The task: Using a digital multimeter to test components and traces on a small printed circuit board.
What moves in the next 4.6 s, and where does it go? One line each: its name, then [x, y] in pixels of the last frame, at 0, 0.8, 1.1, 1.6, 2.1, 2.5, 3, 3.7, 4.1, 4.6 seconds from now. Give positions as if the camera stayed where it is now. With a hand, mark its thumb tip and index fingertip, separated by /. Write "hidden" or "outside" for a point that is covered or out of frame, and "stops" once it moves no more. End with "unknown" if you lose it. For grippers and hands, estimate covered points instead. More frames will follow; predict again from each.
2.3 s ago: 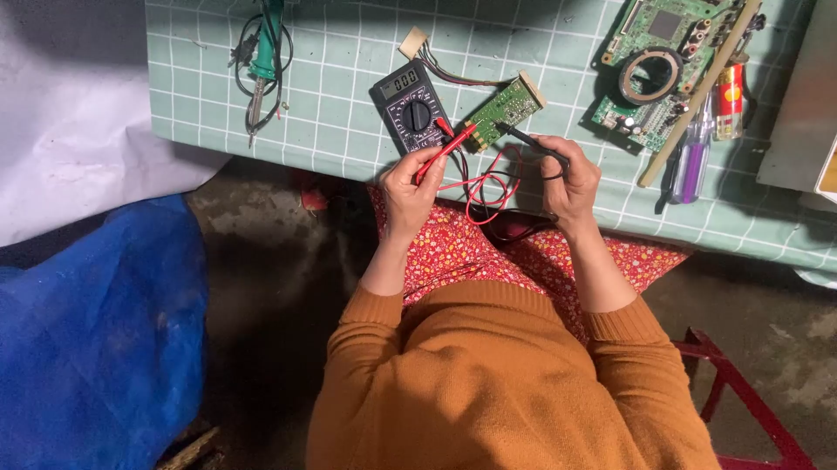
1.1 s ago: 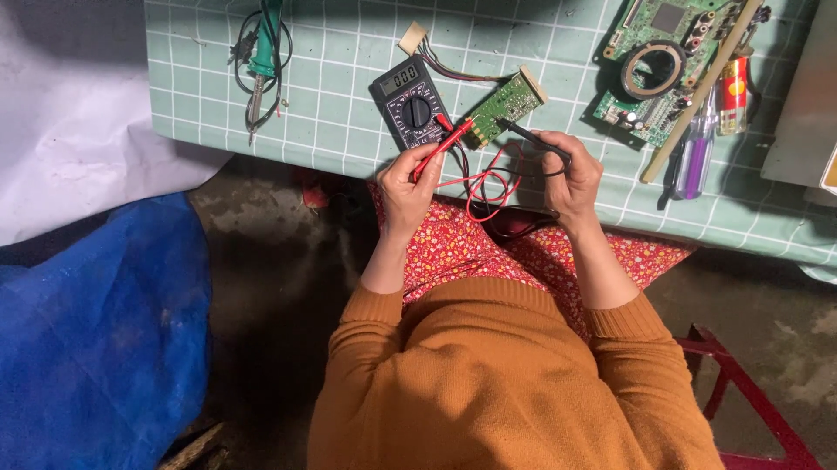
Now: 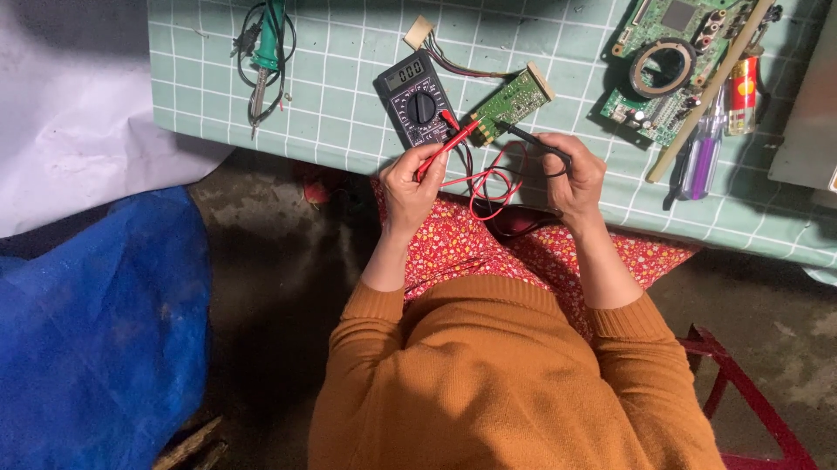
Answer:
red multimeter probe: [449, 145] [447, 144] [448, 144] [449, 144] [451, 146] [464, 150] [463, 151] [462, 151] [464, 151] [483, 146]
black multimeter probe: [530, 138] [529, 139] [530, 139] [530, 139] [543, 138] [555, 139] [555, 137] [555, 137] [556, 138] [572, 138]
left hand: [443, 152]/[443, 145] [442, 152]/[441, 144] [441, 151]/[442, 144] [443, 153]/[441, 145] [444, 154]/[444, 146] [456, 159]/[458, 153] [456, 158]/[458, 152] [457, 158]/[458, 151] [458, 160]/[459, 152] [475, 157]/[475, 149]
right hand: [548, 153]/[543, 138] [550, 151]/[544, 138] [550, 152]/[544, 138] [548, 152]/[543, 137] [563, 151]/[558, 136] [578, 152]/[569, 140] [578, 149]/[569, 139] [578, 149]/[570, 137] [574, 148]/[572, 138] [581, 148]/[587, 142]

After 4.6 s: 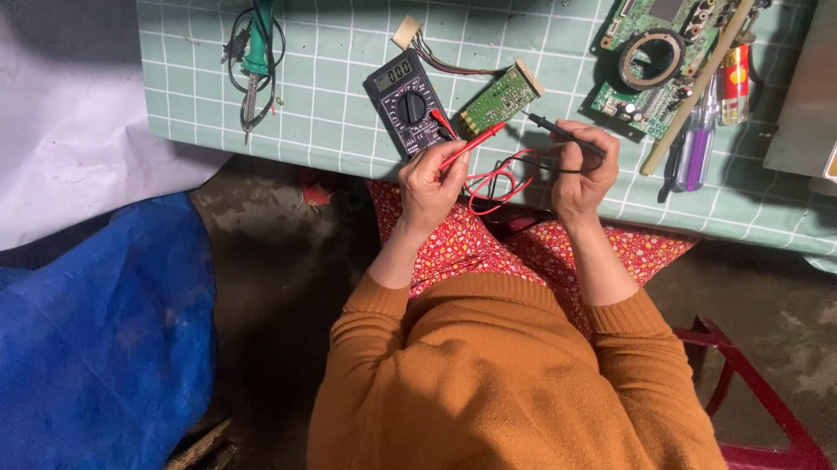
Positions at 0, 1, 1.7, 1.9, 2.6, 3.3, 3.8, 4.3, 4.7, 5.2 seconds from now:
red multimeter probe: [472, 144] [469, 143] [475, 134] [480, 129] [482, 129] [481, 129] [476, 119] stops
left hand: [465, 155]/[464, 147] [463, 152]/[463, 145] [467, 143]/[469, 135] [475, 138]/[474, 130] [476, 139]/[476, 131] [477, 140]/[477, 131] [470, 130]/[470, 121] stops

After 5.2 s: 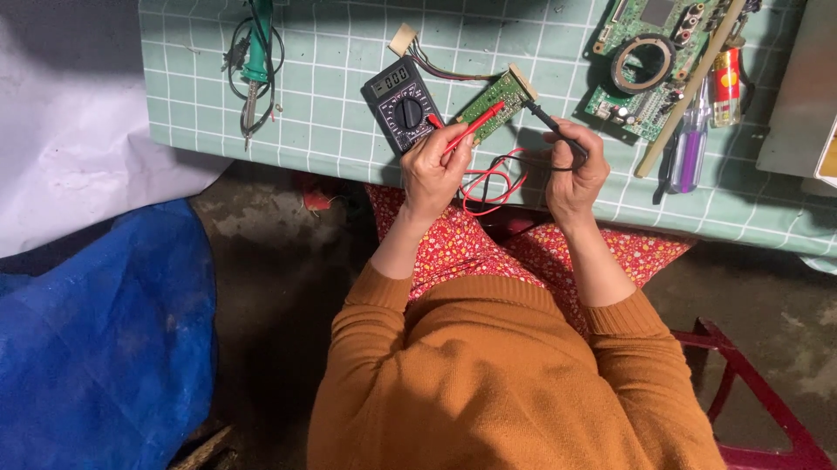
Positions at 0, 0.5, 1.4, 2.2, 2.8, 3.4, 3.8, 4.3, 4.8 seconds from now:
red multimeter probe: [473, 127] [474, 127] [442, 135] [446, 132] [445, 133] [441, 138] [433, 145] stops
black multimeter probe: [551, 124] [551, 124] [538, 111] [539, 110] [539, 110] [549, 112] [541, 119] [531, 122] [531, 122]
left hand: [469, 137]/[468, 128] [468, 139]/[468, 129] [439, 142]/[438, 134] [442, 138]/[443, 130] [443, 139]/[444, 130] [436, 144]/[438, 136] [427, 150]/[429, 144] stops
right hand: [559, 140]/[563, 129] [560, 140]/[563, 129] [543, 116]/[545, 109] [548, 116]/[549, 109] [551, 116]/[552, 108] [559, 116]/[558, 108] [551, 123]/[549, 116] [538, 126]/[539, 120] [539, 124]/[538, 119]

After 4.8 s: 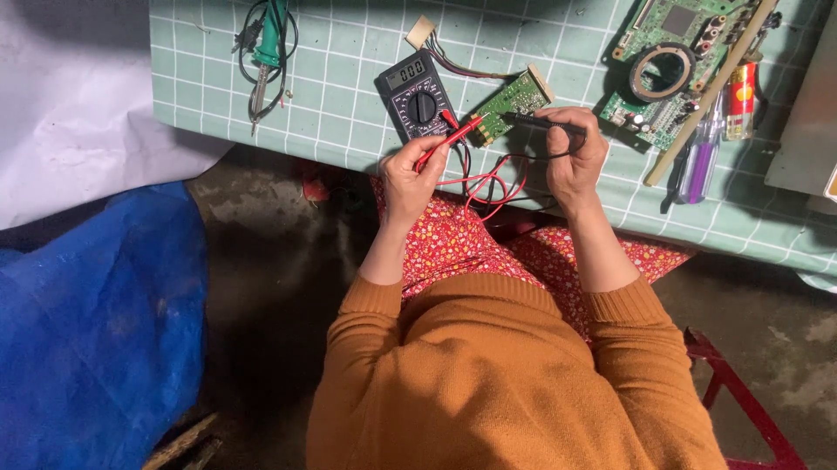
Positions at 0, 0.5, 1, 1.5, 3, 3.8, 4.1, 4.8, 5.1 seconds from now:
red multimeter probe: [449, 141] [449, 140] [449, 141] [448, 143] [450, 142] [455, 126] stops
left hand: [444, 145]/[447, 139] [444, 145]/[448, 139] [444, 145]/[447, 138] [444, 149]/[447, 140] [444, 146]/[447, 140] [449, 132]/[453, 124] stops

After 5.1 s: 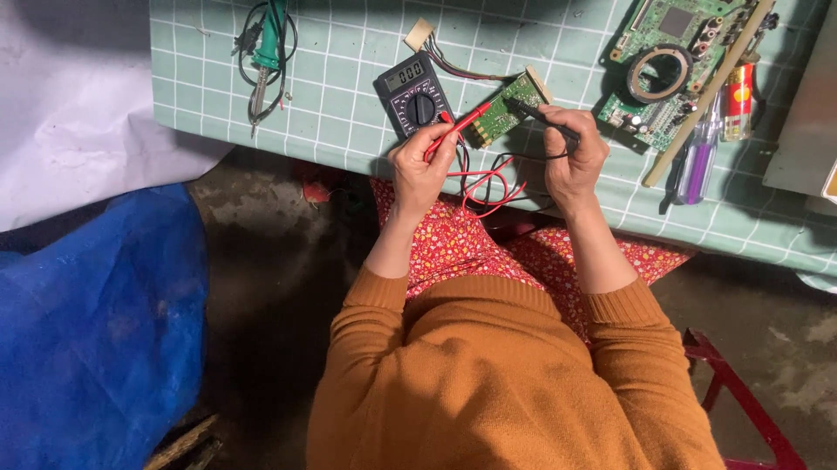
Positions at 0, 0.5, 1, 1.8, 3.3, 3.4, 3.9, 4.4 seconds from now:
red multimeter probe: [458, 127] [459, 127] [458, 128] [491, 143] stops
black multimeter probe: [547, 119] [546, 119] [546, 119] [587, 129] stops
left hand: [454, 133]/[454, 126] [453, 133]/[453, 126] [452, 134]/[453, 127] [482, 151]/[484, 144] stops
right hand: [550, 128]/[551, 120] [550, 127]/[551, 119] [549, 127]/[551, 119] [611, 132]/[604, 130] [607, 128]/[598, 126] stops

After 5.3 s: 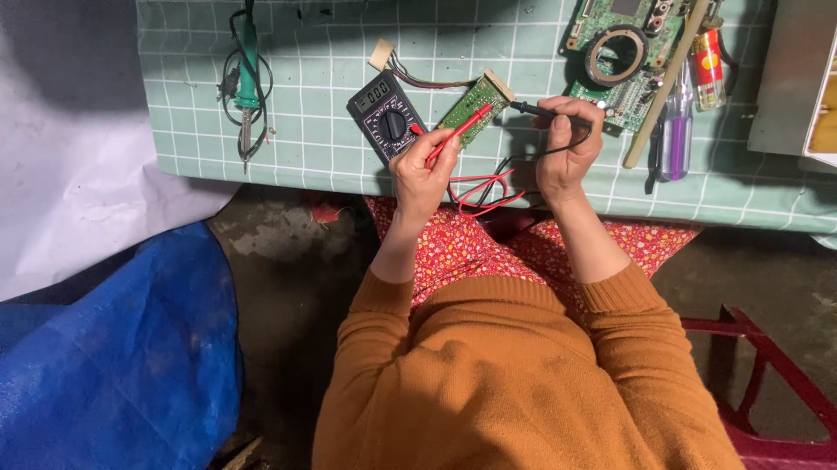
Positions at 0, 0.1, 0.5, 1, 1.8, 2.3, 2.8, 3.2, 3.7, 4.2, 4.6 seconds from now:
red multimeter probe: [459, 131] [459, 131] [458, 132] [455, 131] [455, 131] [454, 132] [438, 152] [439, 153] [440, 153] [447, 154] [484, 153]
black multimeter probe: [547, 114] [546, 114] [546, 113] [545, 112] [545, 112] [544, 112] [532, 122] [523, 126] [522, 125] [515, 134] [481, 141]
left hand: [454, 139]/[455, 132] [452, 139]/[453, 132] [452, 140]/[453, 133] [450, 139]/[450, 133] [450, 138]/[450, 132] [450, 139]/[450, 133] [429, 161]/[431, 154] [436, 161]/[435, 155] [436, 159]/[436, 153] [437, 164]/[439, 156] [484, 174]/[489, 154]
right hand: [565, 116]/[559, 113] [564, 116]/[559, 113] [566, 114]/[560, 113] [565, 112]/[560, 111] [565, 113]/[561, 112] [565, 112]/[559, 111] [550, 124]/[546, 120] [535, 124]/[534, 122] [535, 124]/[533, 123] [519, 139]/[524, 132] [481, 172]/[483, 156]

